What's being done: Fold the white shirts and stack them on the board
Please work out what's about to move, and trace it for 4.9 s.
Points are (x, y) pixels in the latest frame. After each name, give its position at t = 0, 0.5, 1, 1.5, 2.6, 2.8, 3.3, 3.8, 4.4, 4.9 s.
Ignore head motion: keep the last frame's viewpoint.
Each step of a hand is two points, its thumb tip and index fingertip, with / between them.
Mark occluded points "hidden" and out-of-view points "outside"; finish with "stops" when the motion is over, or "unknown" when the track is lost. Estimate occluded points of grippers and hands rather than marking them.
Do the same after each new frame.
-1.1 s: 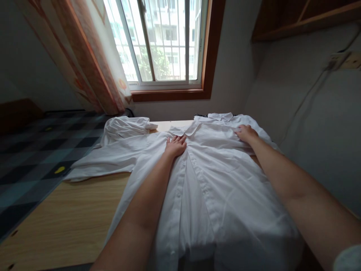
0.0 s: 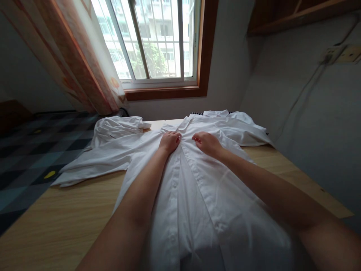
left hand: (179, 138)/(181, 136) (179, 155)/(178, 155) (181, 158)/(176, 161) (186, 156)/(183, 160) stops
right hand: (197, 140)/(192, 141) (184, 163)/(185, 158) (188, 160)/(188, 160) (187, 159)/(189, 160) (185, 154)/(187, 158) (184, 157)/(186, 159) stops

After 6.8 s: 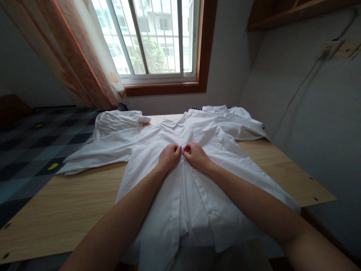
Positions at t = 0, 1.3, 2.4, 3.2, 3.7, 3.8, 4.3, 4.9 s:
white button-up shirt: (184, 163) (184, 163) (184, 163) (184, 163) (184, 162) (184, 162) (184, 162) (184, 154)
left hand: (180, 147)/(181, 154) (180, 148)/(180, 155) (180, 149)/(180, 153) (180, 148)/(179, 153) (182, 149)/(185, 147) (182, 151)/(184, 147) (181, 153)/(181, 144) (179, 145)/(180, 138)
right hand: (184, 152)/(184, 152) (187, 154)/(182, 155) (183, 147)/(184, 153) (184, 149)/(184, 154) (188, 149)/(181, 145) (186, 151)/(180, 145) (184, 153)/(185, 143) (189, 143)/(187, 140)

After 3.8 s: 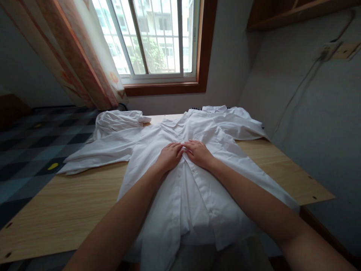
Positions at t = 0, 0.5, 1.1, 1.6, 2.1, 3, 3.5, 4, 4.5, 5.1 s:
white button-up shirt: (185, 162) (184, 162) (185, 154) (183, 151) (185, 152) stops
left hand: (183, 150)/(185, 147) (181, 153)/(181, 144) (180, 145)/(180, 138) (180, 140)/(180, 133) (176, 146)/(180, 146) (177, 160)/(177, 163) (178, 159)/(177, 162) (186, 153)/(182, 158) (188, 158)/(185, 163) (187, 160)/(184, 164)
right hand: (187, 151)/(181, 145) (184, 153)/(185, 143) (190, 142)/(188, 140) (188, 152)/(185, 147) (194, 152)/(189, 146) (197, 159)/(193, 157) (192, 159)/(194, 158) (195, 152)/(195, 156) (194, 157)/(197, 161) (191, 158)/(189, 160)

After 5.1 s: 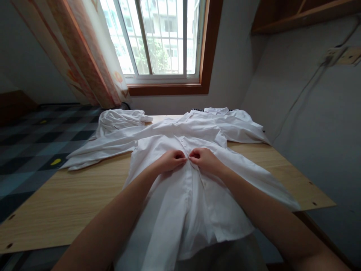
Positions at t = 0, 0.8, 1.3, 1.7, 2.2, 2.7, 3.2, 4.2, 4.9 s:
right hand: (191, 159)/(188, 160) (192, 159)/(187, 163) (190, 162)/(189, 163) (188, 162)/(189, 163) (188, 162)/(187, 163) (188, 158)/(190, 164) (187, 155)/(187, 159) (187, 152)/(190, 158) (200, 167)/(196, 168)

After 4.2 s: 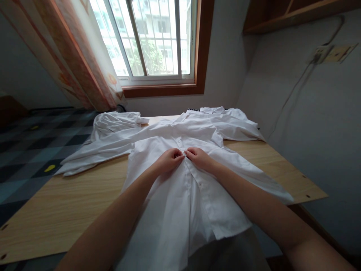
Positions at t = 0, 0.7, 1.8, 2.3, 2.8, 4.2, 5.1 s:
right hand: (184, 152)/(188, 158) (198, 166)/(194, 168) (190, 155)/(186, 151) (184, 167)/(189, 164) (192, 169)/(196, 173) (195, 197)/(196, 199) (194, 168)/(196, 171)

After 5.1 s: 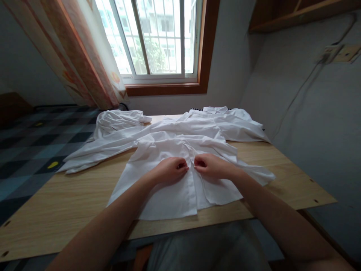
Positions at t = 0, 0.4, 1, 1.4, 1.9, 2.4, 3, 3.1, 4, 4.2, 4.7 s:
right hand: (198, 168)/(200, 171) (192, 173)/(194, 174) (192, 173)/(193, 173) (193, 173)/(193, 174) (191, 174)/(191, 173) (189, 174)/(191, 173) (188, 171)/(191, 174) (188, 171)/(192, 174) (187, 169)/(192, 175) (186, 164)/(190, 171) (187, 162)/(190, 169)

